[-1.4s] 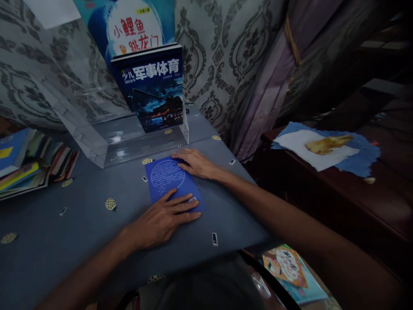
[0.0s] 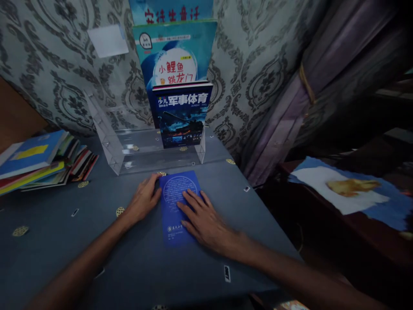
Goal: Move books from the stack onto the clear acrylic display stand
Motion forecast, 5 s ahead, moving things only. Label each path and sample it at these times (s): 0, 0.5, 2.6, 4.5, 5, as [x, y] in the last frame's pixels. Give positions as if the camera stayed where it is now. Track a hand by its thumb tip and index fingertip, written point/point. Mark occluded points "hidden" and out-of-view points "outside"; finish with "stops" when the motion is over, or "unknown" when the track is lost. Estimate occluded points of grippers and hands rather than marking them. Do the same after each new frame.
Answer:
dark blue 2022 notice booklet: [181, 207] [182, 208] [203, 195] [185, 112] [186, 118]
left hand: [161, 188]/[163, 177] [175, 197]/[176, 187] [185, 185]/[185, 186] [161, 118]/[167, 114] [163, 122]/[168, 120]
right hand: [181, 221]/[176, 204] [187, 218]/[180, 199] [228, 146]/[204, 167] unknown

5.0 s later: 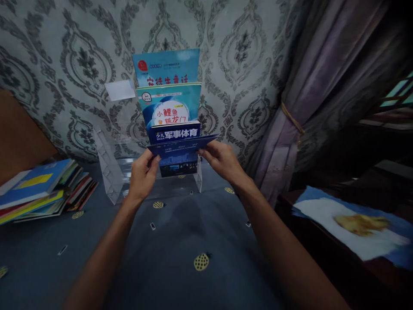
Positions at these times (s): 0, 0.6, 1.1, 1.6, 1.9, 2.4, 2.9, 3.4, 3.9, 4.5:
right hand: [199, 151]/[193, 149] [199, 153]/[195, 156] [197, 157]/[195, 160] [199, 153]/[197, 147] [197, 153]/[193, 145] [199, 153]/[192, 148] [199, 152]/[194, 152] stops

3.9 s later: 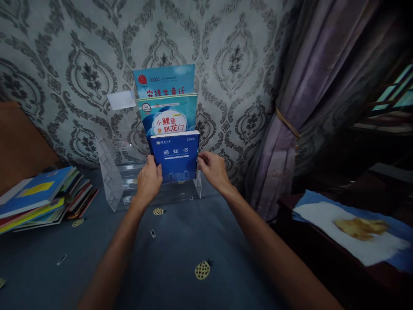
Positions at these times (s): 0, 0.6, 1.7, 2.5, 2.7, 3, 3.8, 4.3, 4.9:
light blue book with yellow heart: [37, 189] [37, 189] [37, 189] [33, 190] [35, 191] [37, 195] [40, 212] [45, 229] [67, 246]
left hand: [158, 164]/[158, 162] [159, 165]/[157, 160] [103, 179]/[106, 169] [52, 202]/[37, 194] [46, 202]/[47, 192] [54, 203]/[54, 199] [55, 228]/[58, 209] [61, 243]/[65, 222] [84, 256]/[85, 244]
right hand: [198, 158]/[194, 160] [199, 158]/[195, 157] [157, 188]/[153, 192] [157, 241]/[156, 248] stops

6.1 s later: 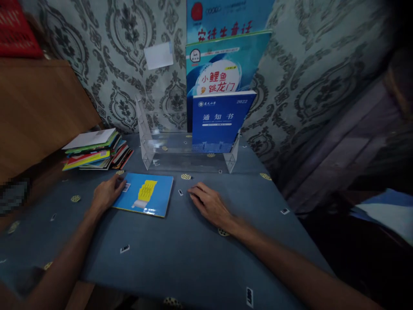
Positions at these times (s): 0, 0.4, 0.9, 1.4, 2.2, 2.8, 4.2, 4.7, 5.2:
light blue book with yellow heart: [144, 194] [165, 194] [206, 202] [200, 203] [206, 207] [210, 205] [224, 234] [228, 232] [232, 231]
left hand: [124, 181]/[123, 181] [142, 185]/[142, 178] [175, 198]/[177, 182] [177, 195]/[178, 185] [199, 195]/[204, 186] [193, 193]/[200, 183] [202, 190]/[206, 186] [200, 189]/[204, 189] [200, 189]/[203, 188]
right hand: [192, 195]/[186, 194] [193, 196]/[186, 195] [182, 215]/[179, 203] [201, 190]/[198, 179] [210, 196]/[209, 182] [210, 197]/[208, 183] [243, 258]/[252, 236] [238, 229]/[239, 209] [225, 208]/[225, 192]

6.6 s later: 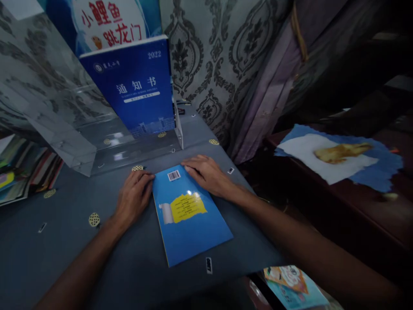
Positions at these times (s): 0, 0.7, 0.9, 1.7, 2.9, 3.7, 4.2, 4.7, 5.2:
light blue book with yellow heart: [188, 210] [187, 209] [187, 206] [186, 209] [188, 196] [182, 199] stops
left hand: [151, 181]/[156, 178] [209, 224]/[214, 200] [222, 250]/[230, 224] [197, 252]/[229, 249] [146, 198]/[152, 187] [147, 199]/[151, 189] [147, 201]/[152, 190] [150, 201]/[152, 190] [145, 199]/[153, 190]
right hand: [185, 167]/[177, 165] [186, 165]/[180, 158] [187, 167]/[180, 159] [192, 166]/[186, 162] [152, 213]/[146, 192] [193, 184]/[192, 166] [200, 196]/[195, 175] [205, 232]/[195, 207] [155, 265]/[144, 247]

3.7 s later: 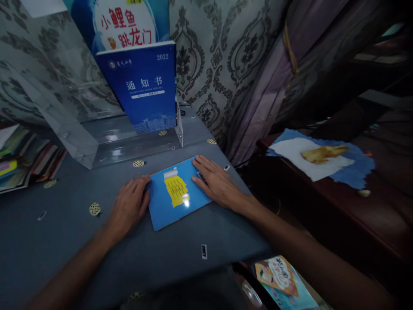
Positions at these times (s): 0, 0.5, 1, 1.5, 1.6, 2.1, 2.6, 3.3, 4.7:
light blue book with yellow heart: [181, 191] [181, 191] [183, 192] [183, 189] [183, 188] [183, 193] [185, 190] [173, 201] [176, 202]
left hand: [149, 189]/[152, 181] [148, 191]/[153, 182] [151, 191]/[153, 182] [147, 189]/[154, 181] [148, 189]/[153, 181] [167, 170]/[157, 175] [167, 176]/[164, 176] [141, 189]/[150, 189] [155, 180]/[157, 170]
right hand: [192, 178]/[191, 161] [199, 188]/[194, 170] [202, 220]/[194, 198] [154, 249]/[144, 233] [155, 249]/[145, 233] [189, 219]/[174, 213] [205, 182]/[210, 157] [181, 252]/[173, 236] [182, 154]/[175, 154]

